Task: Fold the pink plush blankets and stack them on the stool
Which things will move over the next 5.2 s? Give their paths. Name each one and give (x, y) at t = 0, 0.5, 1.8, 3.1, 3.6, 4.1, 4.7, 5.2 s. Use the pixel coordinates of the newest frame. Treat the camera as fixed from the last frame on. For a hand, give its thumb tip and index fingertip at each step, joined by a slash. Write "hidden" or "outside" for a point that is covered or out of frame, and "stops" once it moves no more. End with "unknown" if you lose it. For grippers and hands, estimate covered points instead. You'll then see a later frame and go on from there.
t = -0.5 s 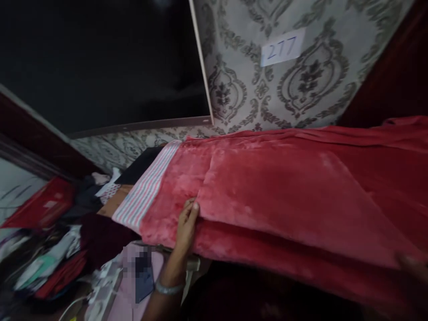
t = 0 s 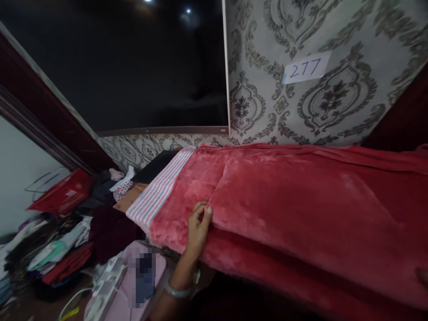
folded pink plush blanket: (304, 212) (298, 211) (301, 207) (309, 208) (291, 201) (297, 203) stops
left hand: (212, 207)/(214, 215) (216, 207)/(211, 216) (229, 188)/(224, 194) (219, 223)/(216, 222) (222, 221)/(217, 220) (218, 216)/(212, 218) (217, 211)/(208, 213) (228, 197)/(224, 188)

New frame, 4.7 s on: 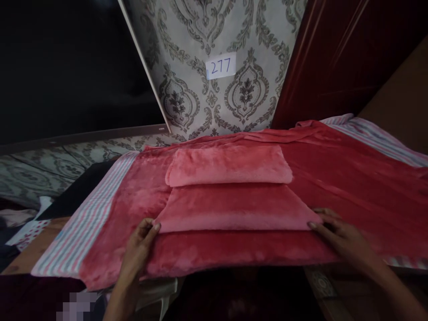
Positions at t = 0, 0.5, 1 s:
left hand: (164, 223)/(158, 228) (176, 202)/(172, 194) (170, 204)/(171, 197)

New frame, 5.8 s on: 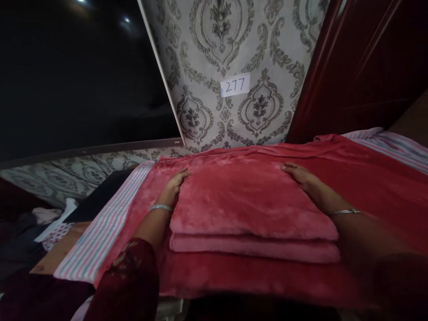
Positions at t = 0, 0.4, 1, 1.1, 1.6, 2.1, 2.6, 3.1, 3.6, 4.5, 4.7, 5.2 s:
left hand: (191, 173)/(189, 166) (181, 196)/(178, 185) (184, 212)/(180, 199) (190, 206)/(183, 190) (234, 228)/(229, 201) (220, 219)/(212, 199) (221, 177)/(214, 166) (219, 183)/(213, 173) (219, 181)/(212, 172) (209, 185)/(204, 176) (214, 187)/(207, 175) (239, 227)/(237, 203)
right hand: (280, 169)/(277, 163) (308, 202)/(301, 190) unknown

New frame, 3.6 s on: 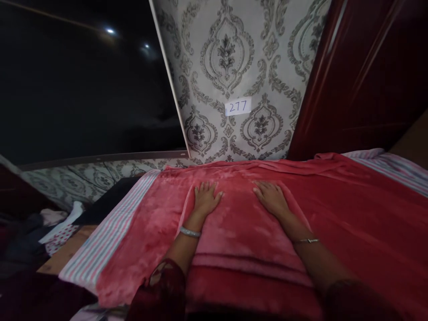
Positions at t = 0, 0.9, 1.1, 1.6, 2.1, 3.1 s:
left hand: (221, 193)/(215, 183) (211, 196)/(207, 187) (216, 199)/(210, 186) (239, 240)/(238, 216) (246, 284)/(247, 244) (185, 255)/(196, 230)
right hand: (256, 189)/(255, 184) (273, 195)/(273, 186) (269, 199)/(270, 188) (253, 237)/(249, 218) (253, 271)/(245, 242) (312, 269)/(300, 239)

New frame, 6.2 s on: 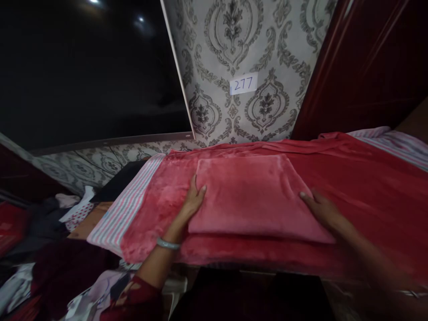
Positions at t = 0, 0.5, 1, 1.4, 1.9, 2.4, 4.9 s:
folded pink plush blanket: (253, 195) (251, 195) (250, 196) (249, 201) (249, 199) (249, 199) (248, 203)
left hand: (205, 186)/(197, 175) (200, 188)/(195, 181) (199, 201)/(193, 190) (194, 205)/(190, 196) (237, 163)/(233, 153) (233, 168)/(230, 167) (177, 231)/(187, 226)
right hand: (299, 193)/(298, 193) (305, 196)/(305, 199) (310, 205)/(309, 199) (317, 213)/(314, 206) (245, 164)/(244, 156) (248, 168)/(247, 164) (326, 248)/(315, 233)

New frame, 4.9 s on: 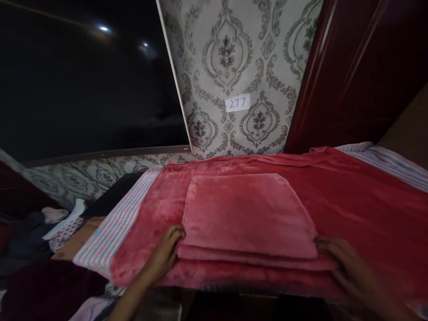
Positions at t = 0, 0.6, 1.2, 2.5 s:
left hand: (172, 248)/(183, 242) (259, 238)/(273, 239) (257, 247)/(271, 241) (228, 189)/(230, 182)
right hand: (327, 266)/(314, 249) (236, 202)/(223, 196) (242, 185)/(237, 179) (261, 295)/(231, 262)

